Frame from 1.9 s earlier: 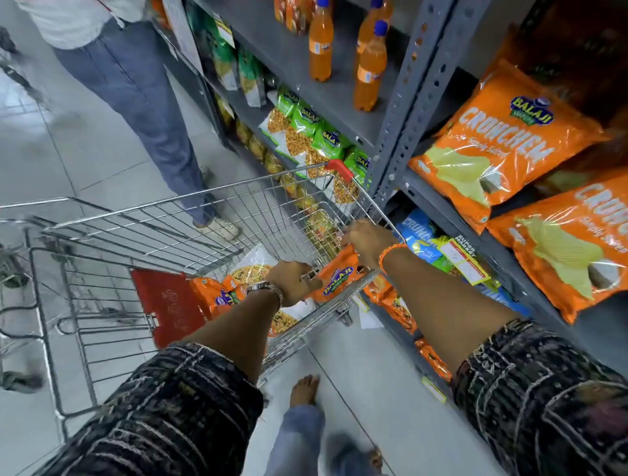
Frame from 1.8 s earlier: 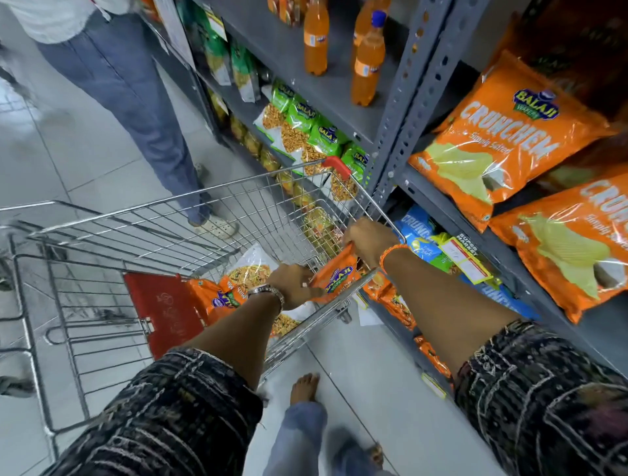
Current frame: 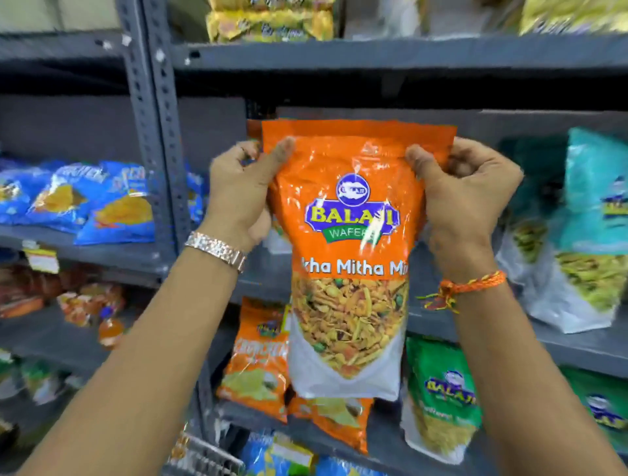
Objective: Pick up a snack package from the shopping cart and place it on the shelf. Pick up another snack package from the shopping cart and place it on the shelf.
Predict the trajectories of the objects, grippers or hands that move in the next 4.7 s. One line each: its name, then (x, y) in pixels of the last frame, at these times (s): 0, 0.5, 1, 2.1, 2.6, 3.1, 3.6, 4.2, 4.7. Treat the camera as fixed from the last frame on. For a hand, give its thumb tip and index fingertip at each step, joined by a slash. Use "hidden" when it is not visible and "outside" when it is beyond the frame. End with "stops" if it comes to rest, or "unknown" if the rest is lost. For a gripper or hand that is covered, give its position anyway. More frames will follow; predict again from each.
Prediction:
orange Balaji Tikha Mitha Mix pouch: (350, 257) (412, 197) (413, 195) stops
left hand: (301, 148)/(289, 155) (379, 117)/(359, 127) (378, 135)/(366, 139) (247, 203)/(243, 185) (53, 436)/(52, 421) outside outside outside outside
right hand: (415, 148)/(427, 147) (460, 129)/(473, 124) (453, 139)/(462, 139) (287, 218)/(292, 193) (144, 408)/(142, 386) outside outside outside outside

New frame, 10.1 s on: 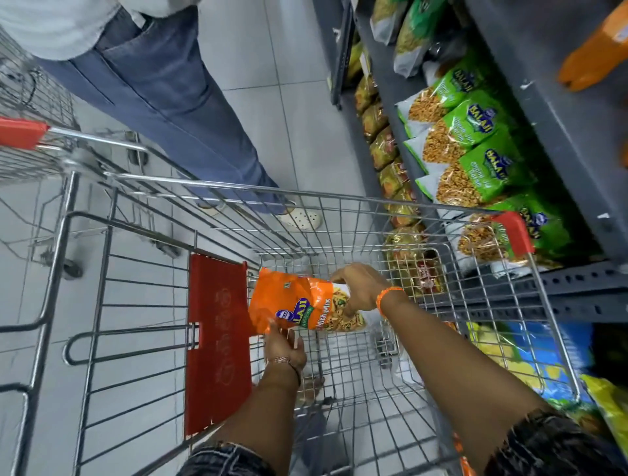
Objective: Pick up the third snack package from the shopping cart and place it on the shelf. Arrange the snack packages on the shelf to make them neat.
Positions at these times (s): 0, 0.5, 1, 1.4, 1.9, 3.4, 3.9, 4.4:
orange Balaji Tikha Mitha Mix pouch: (312, 304) (375, 270) outside hidden hidden hidden hidden hidden
left hand: (273, 316)/(285, 318) (325, 228)/(332, 230) unknown
right hand: (346, 320)/(335, 285) (402, 320)/(402, 288) outside unknown

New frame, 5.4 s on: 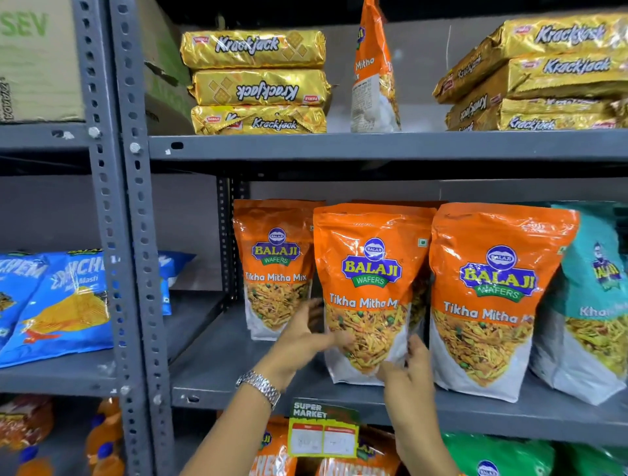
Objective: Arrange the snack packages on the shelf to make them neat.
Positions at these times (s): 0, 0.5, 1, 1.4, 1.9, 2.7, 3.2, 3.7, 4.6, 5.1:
orange Balaji Tikha Mitha Mix pouch: (420, 294) (420, 294) (420, 294) (420, 294) (420, 294) (420, 294) (394, 274) (396, 274) (376, 266) (376, 266)
orange Balaji Tikha Mitha Mix pouch: (370, 292) (342, 293) (274, 292) (264, 292) stops
orange Balaji Tikha Mitha Mix pouch: (491, 299) (491, 299) (491, 299) (491, 299) (491, 299) (491, 299) (491, 299) (491, 299) (491, 301) (465, 299)
left hand: (355, 340)/(330, 304) (350, 362)/(306, 307) (284, 361)/(236, 312) (273, 361)/(227, 313) (272, 356)/(232, 306) (368, 317)/(346, 291) (386, 276)/(367, 260) (391, 272)/(381, 261) (453, 344)/(414, 290) (471, 374)/(417, 287)
right hand: (379, 367)/(400, 328) (372, 360)/(377, 324) (326, 278)/(335, 264) (318, 227)/(310, 234) (319, 230)/(313, 232) (430, 357)/(438, 337) (369, 355)/(381, 328) (372, 350)/(389, 333) (512, 367)/(536, 324) (498, 362)/(495, 329)

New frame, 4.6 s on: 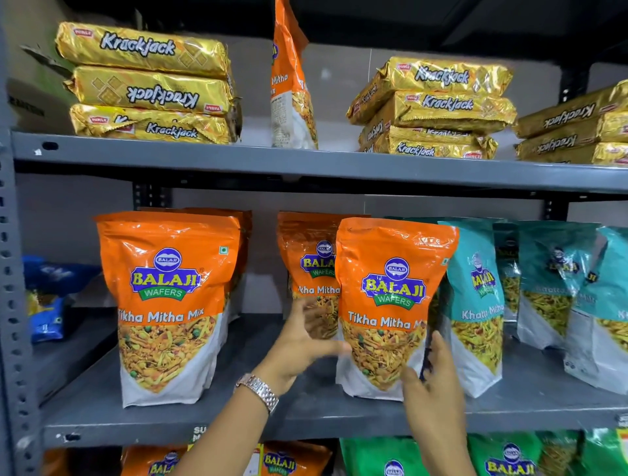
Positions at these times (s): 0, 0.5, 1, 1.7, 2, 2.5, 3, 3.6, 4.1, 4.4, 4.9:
orange Balaji Tikha Mitha Mix pouch: (390, 309) (369, 308) (334, 308) (332, 306) (332, 305) (331, 304) (330, 304) (330, 304) (330, 304) (330, 304) hidden
left hand: (352, 352)/(325, 300) (368, 380)/(326, 298) (333, 380)/(298, 307) (335, 377)/(298, 309) (336, 376)/(298, 309) (335, 381)/(290, 310) (456, 373)/(428, 334) (477, 371)/(447, 319) (468, 366)/(446, 318) (478, 369)/(439, 319) outside/(590, 319)
right hand: (404, 370)/(425, 328) (393, 367)/(391, 335) (370, 348)/(376, 324) (390, 233)/(385, 237) (389, 233)/(385, 235) (430, 276)/(433, 264) (497, 345)/(499, 318) (489, 371)/(493, 328) (489, 369)/(499, 327) (529, 378)/(534, 326) outside

